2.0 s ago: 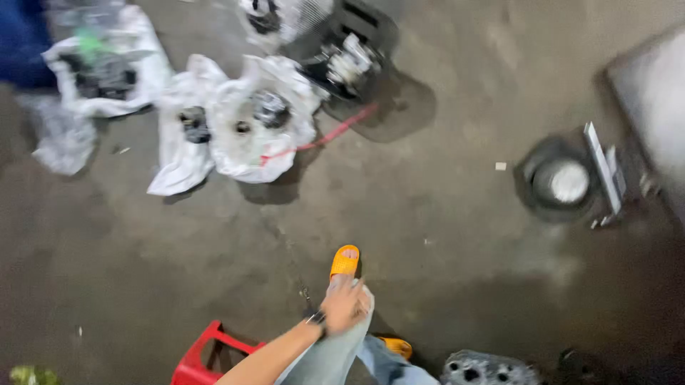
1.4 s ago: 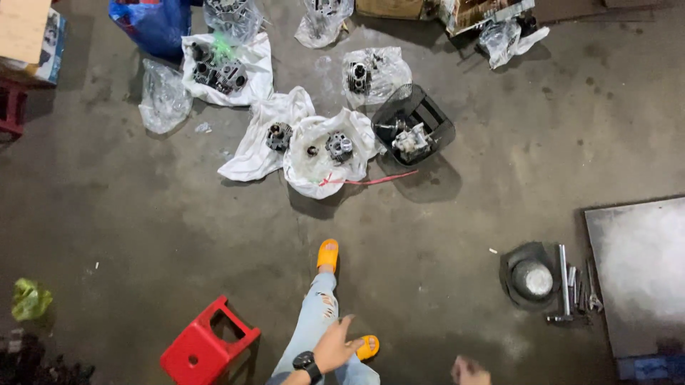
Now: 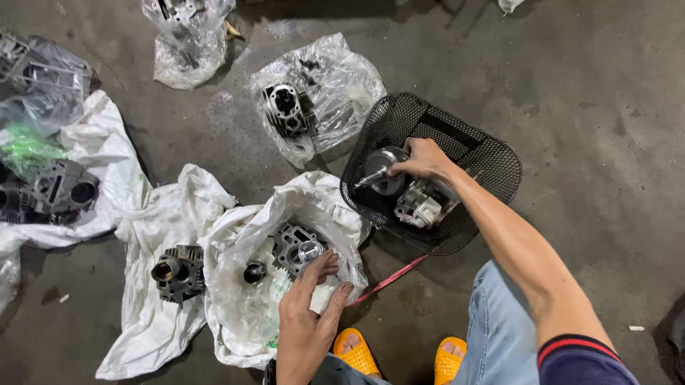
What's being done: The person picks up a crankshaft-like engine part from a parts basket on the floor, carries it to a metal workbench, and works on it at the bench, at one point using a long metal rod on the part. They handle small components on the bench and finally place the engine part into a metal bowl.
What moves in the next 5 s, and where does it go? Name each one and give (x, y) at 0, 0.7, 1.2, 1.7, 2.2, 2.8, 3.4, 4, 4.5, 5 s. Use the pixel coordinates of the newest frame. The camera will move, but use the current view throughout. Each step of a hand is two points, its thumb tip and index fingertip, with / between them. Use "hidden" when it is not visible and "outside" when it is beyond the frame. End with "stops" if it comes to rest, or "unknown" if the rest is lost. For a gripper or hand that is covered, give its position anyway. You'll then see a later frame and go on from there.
steel crankshaft with connecting rod: (385, 171) (515, 293) hidden hidden hidden hidden hidden hidden hidden outside
left hand: (347, 285)/(329, 254) (607, 341)/(560, 222) unknown
right hand: (392, 172)/(410, 155) (553, 336)/(573, 295) unknown

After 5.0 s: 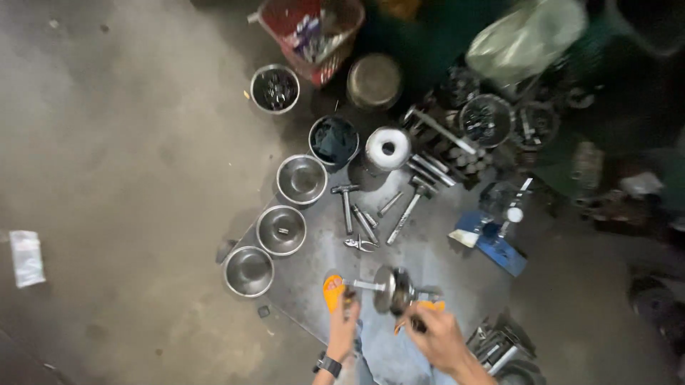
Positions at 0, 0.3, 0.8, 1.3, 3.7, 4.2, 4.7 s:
steel crankshaft with connecting rod: (394, 291) (389, 228) (372, 214) (336, 236) (364, 248) hidden hidden
empty stainless steel bowl: (249, 272) (249, 272) (249, 272) (249, 272) (240, 343) (130, 197) outside
left hand: (359, 308)/(346, 288) (330, 248)/(329, 244) (345, 244)/(346, 240) (330, 273)/(333, 270) (256, 373)/(259, 373) unknown
right hand: (406, 323)/(409, 319) (393, 245)/(394, 237) (371, 215)/(374, 211) (340, 238)/(341, 233) (366, 258)/(369, 255) unknown

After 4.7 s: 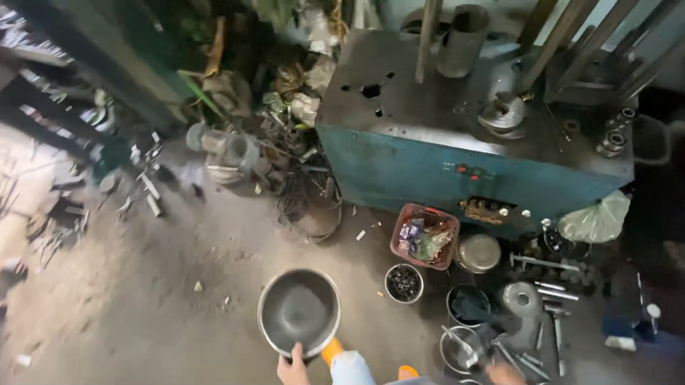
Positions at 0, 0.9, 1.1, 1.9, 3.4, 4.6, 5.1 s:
empty stainless steel bowl: (300, 312) (303, 117) (304, 79) (367, 31) (363, 23) stops

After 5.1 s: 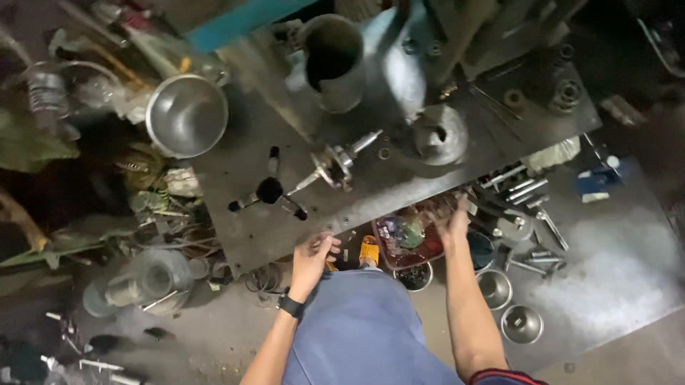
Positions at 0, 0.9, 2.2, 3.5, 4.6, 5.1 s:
steel crankshaft with connecting rod: (335, 166) (337, 164) (368, 153) stops
left hand: (329, 238)/(333, 235) (273, 262)/(282, 258) (276, 250)/(284, 247) (340, 247)/(339, 222) (341, 252)/(341, 221) (345, 260)/(339, 222)
right hand: (464, 195)/(448, 190) (350, 193)/(359, 184) (408, 158)/(410, 149) (443, 185)/(452, 185) stops

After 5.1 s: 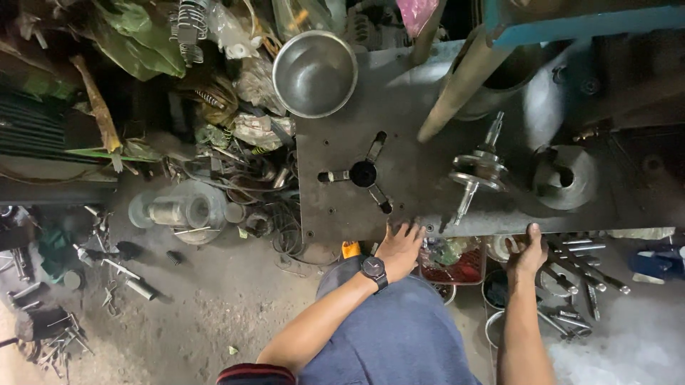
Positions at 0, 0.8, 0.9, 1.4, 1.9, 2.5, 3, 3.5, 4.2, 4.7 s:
left hand: (414, 264)/(423, 226) (414, 264)/(422, 227) (413, 264)/(422, 228) (414, 263)/(422, 226) (414, 263)/(423, 227) (415, 262)/(422, 227) (414, 262)/(423, 227) (414, 266)/(421, 231) (363, 257)/(363, 244) (367, 288)/(371, 273)
right hand: (534, 226)/(534, 226) (534, 226)/(534, 224) (534, 225)/(533, 224) (534, 226)/(536, 225) (535, 226)/(533, 226) (534, 226)/(533, 223) (534, 226)/(535, 225) (527, 225)/(529, 224) (462, 269)/(428, 270) (548, 332)/(507, 298)

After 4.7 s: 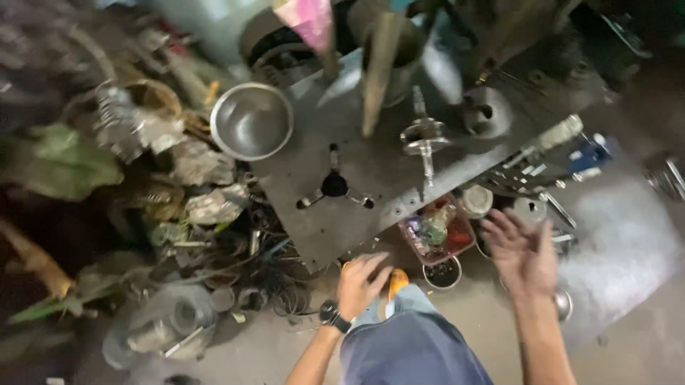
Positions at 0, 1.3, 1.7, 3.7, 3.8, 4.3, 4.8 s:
left hand: (389, 273)/(386, 257) outside outside (245, 282)/(245, 280) (243, 290)/(243, 287) (250, 333)/(252, 328) (279, 379)/(282, 370)
right hand: (546, 222)/(502, 215) (475, 383)/outside (386, 366)/(382, 366) unknown

